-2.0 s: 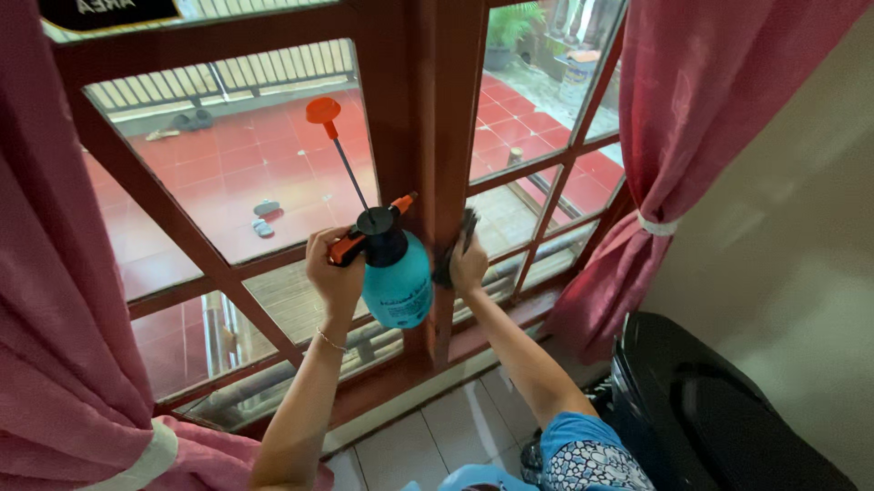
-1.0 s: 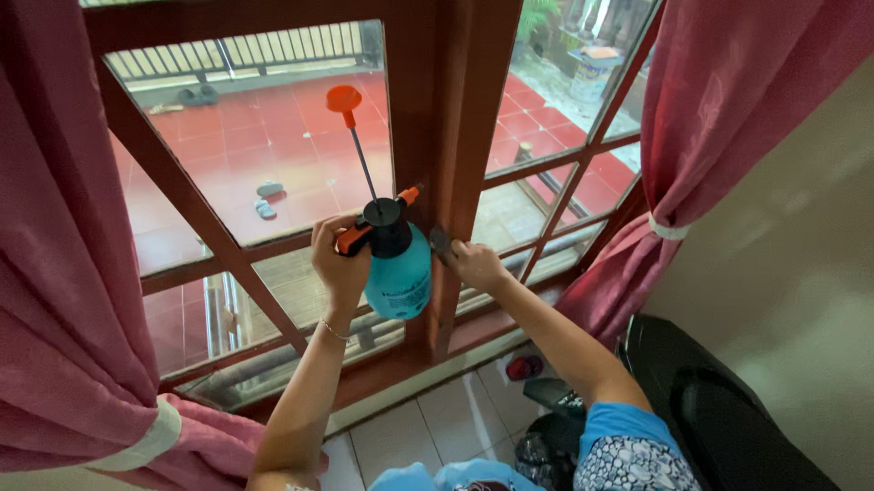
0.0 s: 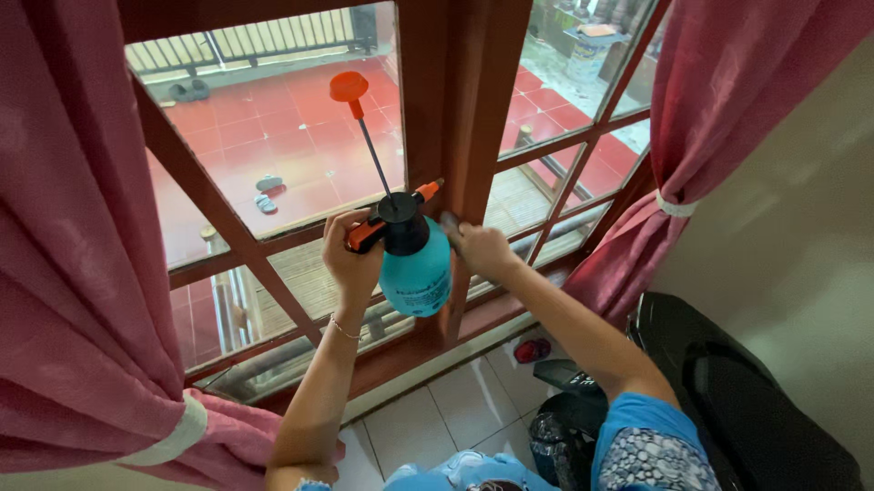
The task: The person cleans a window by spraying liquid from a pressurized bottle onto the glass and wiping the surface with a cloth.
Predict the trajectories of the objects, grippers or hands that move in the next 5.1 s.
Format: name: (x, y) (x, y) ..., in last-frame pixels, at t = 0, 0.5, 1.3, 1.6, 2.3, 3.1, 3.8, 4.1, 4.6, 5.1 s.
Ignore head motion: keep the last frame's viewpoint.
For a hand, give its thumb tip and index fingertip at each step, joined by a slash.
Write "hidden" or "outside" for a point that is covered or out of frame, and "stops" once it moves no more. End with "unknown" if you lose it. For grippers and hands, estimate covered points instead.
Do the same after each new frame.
turquoise pump spray bottle: (412, 259) (440, 259) (489, 248) (487, 251) (492, 240) (523, 224) (536, 191) (537, 184) (539, 174) (535, 183)
dark gray folded cloth: (449, 225) (456, 212) (471, 125) (475, 151) (482, 178) (502, 167) (542, 135) (544, 135) (531, 143) (565, 74)
left hand: (376, 233)/(366, 214) (396, 242)/(389, 212) (447, 213)/(438, 195) (445, 219)/(440, 198) (449, 218)/(446, 191) (487, 198)/(485, 158) (506, 173)/(508, 144) (504, 168)/(510, 140) (510, 164)/(515, 138) (503, 169)/(505, 142)
right hand: (458, 244)/(447, 228) (471, 225)/(451, 216) (475, 144)/(466, 116) (488, 164)/(476, 147) (486, 186)/(478, 176) (499, 180)/(493, 170) (541, 145)/(543, 110) (544, 146)/(545, 111) (529, 154)/(528, 128) (561, 80)/(574, 58)

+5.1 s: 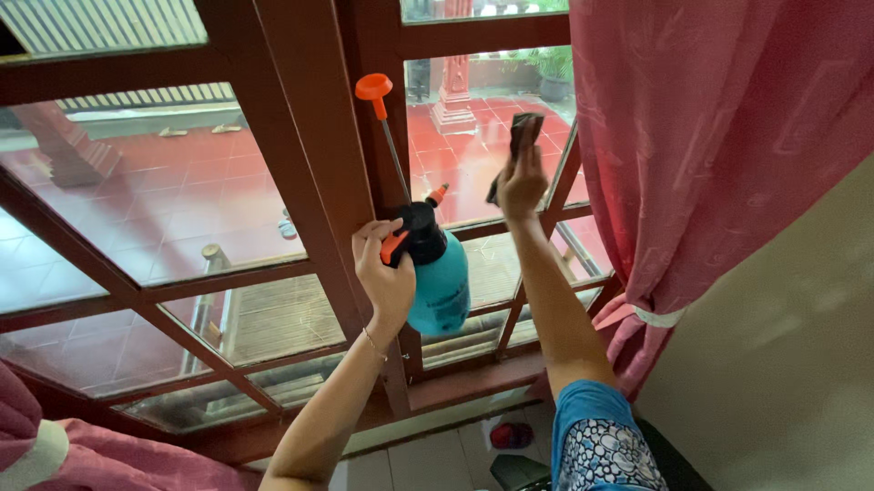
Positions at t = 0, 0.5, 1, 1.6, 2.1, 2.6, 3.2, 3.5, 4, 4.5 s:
turquoise pump spray bottle: (433, 273) (419, 281) (417, 292) (415, 290) (413, 294) (411, 297) (409, 293) (411, 297) (411, 305) (407, 310)
dark gray folded cloth: (518, 150) (518, 139) (471, 138) (457, 140) (412, 115) (432, 111) (518, 186) (533, 120) (520, 206) (497, 104)
left hand: (401, 253)/(399, 226) (386, 260)/(386, 233) (383, 267)/(382, 243) (382, 264)/(379, 236) (378, 263)/(373, 238) (375, 267)/(372, 241) (377, 266)/(373, 242) (378, 269)/(372, 243) (374, 276)/(375, 249) (371, 279)/(371, 255)
right hand: (513, 156)/(528, 136) (495, 152)/(501, 138) (465, 151)/(471, 150) (464, 152)/(469, 149) (425, 136)/(426, 120) (435, 121)/(437, 110) (519, 181)/(544, 161) (535, 112)/(553, 89) (517, 201)/(544, 181) (497, 116)/(513, 87)

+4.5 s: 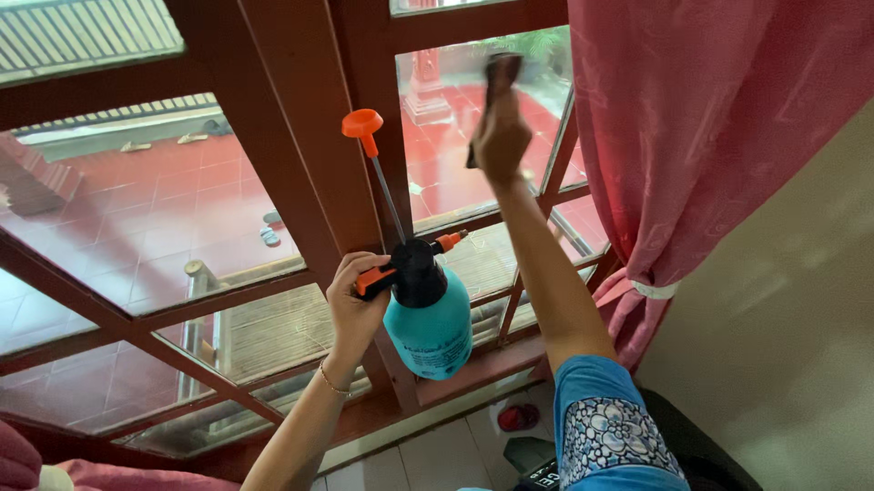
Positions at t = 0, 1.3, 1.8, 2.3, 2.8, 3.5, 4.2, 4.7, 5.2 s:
turquoise pump spray bottle: (426, 312) (422, 319) (427, 315) (428, 318) (423, 326) (416, 331) stops
dark gray folded cloth: (496, 95) (524, 178) (486, 108) (506, 207) (449, 234) (474, 170) (433, 198) (502, 193) (514, 184)
left hand: (385, 283)/(385, 259) (383, 292)/(383, 267) (387, 287)/(386, 263) (390, 292)/(390, 267) (387, 298)/(389, 275) (378, 310)/(381, 285) stops
right hand: (496, 108)/(513, 77) (524, 177)/(544, 164) (479, 113)/(483, 90) (512, 197)/(533, 184) (453, 238)/(446, 226) (472, 183)/(475, 164) (443, 206)/(431, 188) (497, 188)/(504, 176) (513, 179)/(522, 170)

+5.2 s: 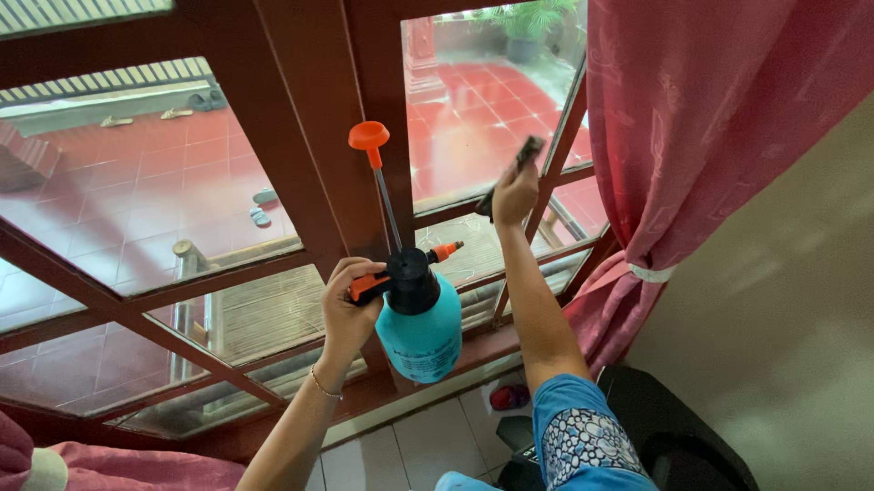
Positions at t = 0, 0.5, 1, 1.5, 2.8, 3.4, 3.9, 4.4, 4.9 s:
turquoise pump spray bottle: (417, 318) (419, 316) (420, 311) (425, 312) (420, 292) (421, 300) (421, 317) (415, 335) (414, 331)
dark gray folded cloth: (515, 169) (481, 142) (440, 146) (504, 176) (432, 83) (515, 122) (531, 147) (494, 216) (500, 188)
left hand: (378, 295)/(381, 269) (381, 291)/(383, 265) (379, 284)/(380, 259) (386, 281)/(385, 255) (372, 246)/(374, 212) (381, 257)/(382, 230) (379, 280)/(383, 252) (377, 306)/(378, 280) (375, 302)/(375, 276)
right hand: (515, 164)/(524, 155) (479, 147)/(488, 131) (440, 162)/(447, 133) (500, 171)/(515, 156) (432, 96)/(434, 53) (518, 113)/(529, 97) (538, 138)/(561, 120) (499, 203)/(511, 192) (498, 192)/(520, 165)

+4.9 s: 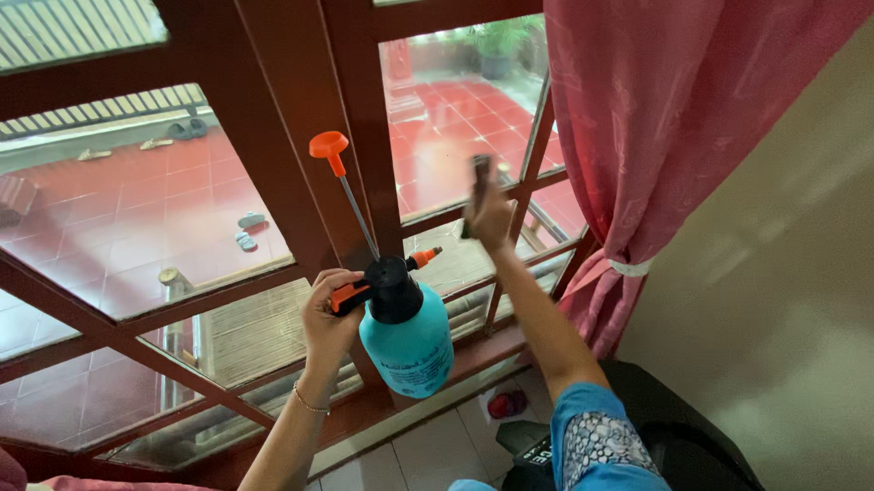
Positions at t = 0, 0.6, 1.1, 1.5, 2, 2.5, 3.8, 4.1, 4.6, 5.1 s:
dark gray folded cloth: (478, 188) (445, 160) (489, 138) (478, 137) (459, 132) (467, 114) (418, 91) (405, 110) (413, 200) (428, 200)
right hand: (476, 193)/(495, 165) (443, 175)/(446, 159) (487, 149)/(497, 124) (468, 152)/(484, 122) (460, 144)/(464, 136) (464, 129)/(482, 106) (427, 107)/(423, 65) (416, 131)/(396, 92) (429, 214)/(406, 193) (434, 208)/(414, 186)

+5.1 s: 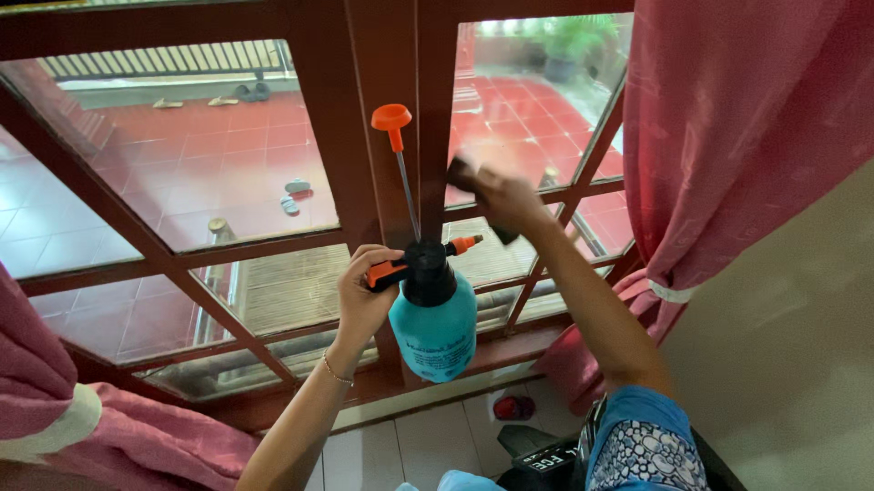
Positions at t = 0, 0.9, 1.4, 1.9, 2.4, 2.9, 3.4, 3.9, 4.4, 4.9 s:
turquoise pump spray bottle: (432, 314) (418, 312) (412, 311) (416, 316) (424, 312) (429, 314) (428, 313) (432, 315) (434, 316) (435, 306)
dark gray folded cloth: (472, 188) (432, 233) (429, 97) (440, 236) (483, 237) (494, 233) (491, 234) (497, 238) (510, 236) (484, 62)
left hand: (396, 282)/(401, 257) (380, 282)/(384, 257) (370, 286)/(375, 257) (379, 286)/(383, 262) (389, 282)/(392, 259) (395, 282)/(398, 259) (394, 281)/(398, 259) (397, 284)/(403, 261) (398, 286)/(407, 259) (400, 274)/(405, 249)
right hand: (476, 197)/(461, 172) (447, 245)/(436, 232) (446, 118)/(427, 81) (452, 250)/(439, 240) (480, 217)/(480, 193) (515, 240)/(503, 201) (504, 230)/(510, 223) (499, 240)/(492, 229) (523, 211)/(513, 206) (492, 78)/(487, 51)

